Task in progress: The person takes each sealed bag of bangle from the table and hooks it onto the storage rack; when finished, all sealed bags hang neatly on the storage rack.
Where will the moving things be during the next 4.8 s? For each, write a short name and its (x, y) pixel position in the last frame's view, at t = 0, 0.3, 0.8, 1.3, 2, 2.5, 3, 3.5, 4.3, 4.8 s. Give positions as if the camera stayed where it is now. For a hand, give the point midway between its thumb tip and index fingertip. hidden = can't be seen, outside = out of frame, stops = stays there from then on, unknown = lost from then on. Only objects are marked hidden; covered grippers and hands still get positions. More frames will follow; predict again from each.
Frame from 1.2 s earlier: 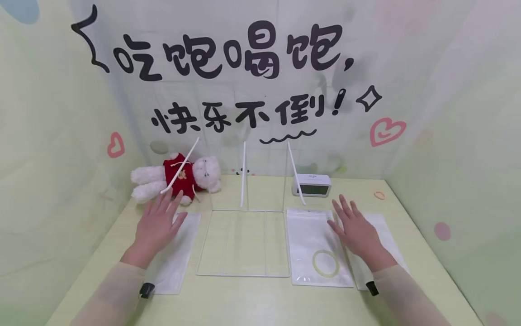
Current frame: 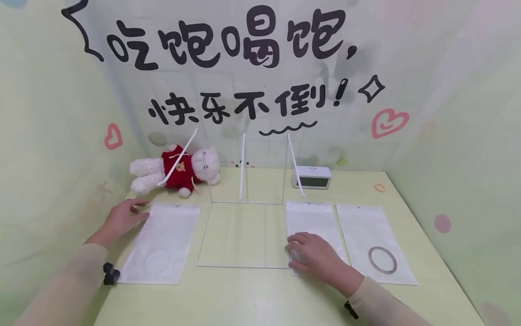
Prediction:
sealed bag with white bangle: (160, 244) (160, 244) (160, 244) (162, 243) (160, 244) (161, 243) (165, 238) (172, 236) (170, 220) (153, 218)
left hand: (148, 209) (150, 210) (153, 209) (151, 209) (145, 209) (143, 206) (143, 199) (146, 198) (125, 196) (102, 184)

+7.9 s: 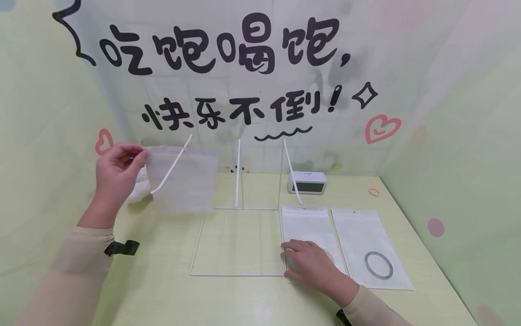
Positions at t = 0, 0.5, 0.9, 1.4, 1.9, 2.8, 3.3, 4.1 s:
left hand: (144, 152) (137, 164) (172, 220) (189, 249) (193, 260) (193, 264) stops
right hand: (286, 266) (287, 266) (287, 266) (287, 266) (286, 266) (300, 241) (321, 218) (325, 213)

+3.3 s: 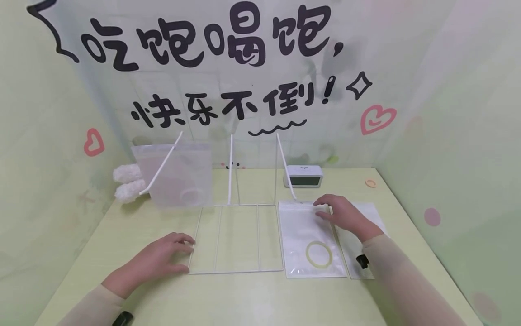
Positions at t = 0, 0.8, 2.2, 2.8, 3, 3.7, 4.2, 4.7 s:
sealed bag with yellow-green bangle: (311, 240) (310, 239) (311, 239) (305, 241) (299, 243) (296, 252) (292, 241) (268, 241)
right hand: (318, 211) (322, 206) (323, 205) (324, 207) (322, 208) (313, 222) (308, 215) (279, 211)

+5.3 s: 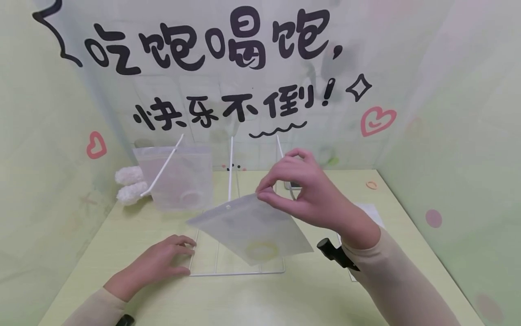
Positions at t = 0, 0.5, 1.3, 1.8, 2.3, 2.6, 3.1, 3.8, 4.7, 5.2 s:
sealed bag with yellow-green bangle: (253, 229) (253, 216) (247, 188) (235, 188) stops
sealed bag with brown bangle: (369, 226) (369, 226) (369, 226) (369, 226) (369, 226) (369, 226) (369, 226) (369, 226) (376, 245) (378, 245)
right hand: (260, 196) (259, 184) (258, 157) (272, 152) (328, 180) (348, 197) (369, 204) (374, 206) (378, 208) (379, 205)

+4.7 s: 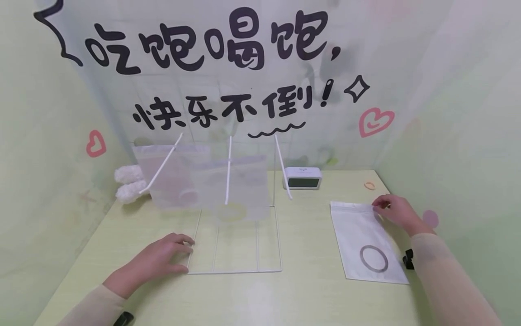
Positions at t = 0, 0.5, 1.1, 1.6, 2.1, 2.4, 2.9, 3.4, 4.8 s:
sealed bag with brown bangle: (367, 243) (366, 242) hidden hidden (346, 234) (337, 235) (314, 224) (306, 230) (298, 194)
right hand: (376, 209) (377, 206) (380, 209) (377, 207) (373, 204) (365, 207) (341, 202) (334, 195) (316, 164)

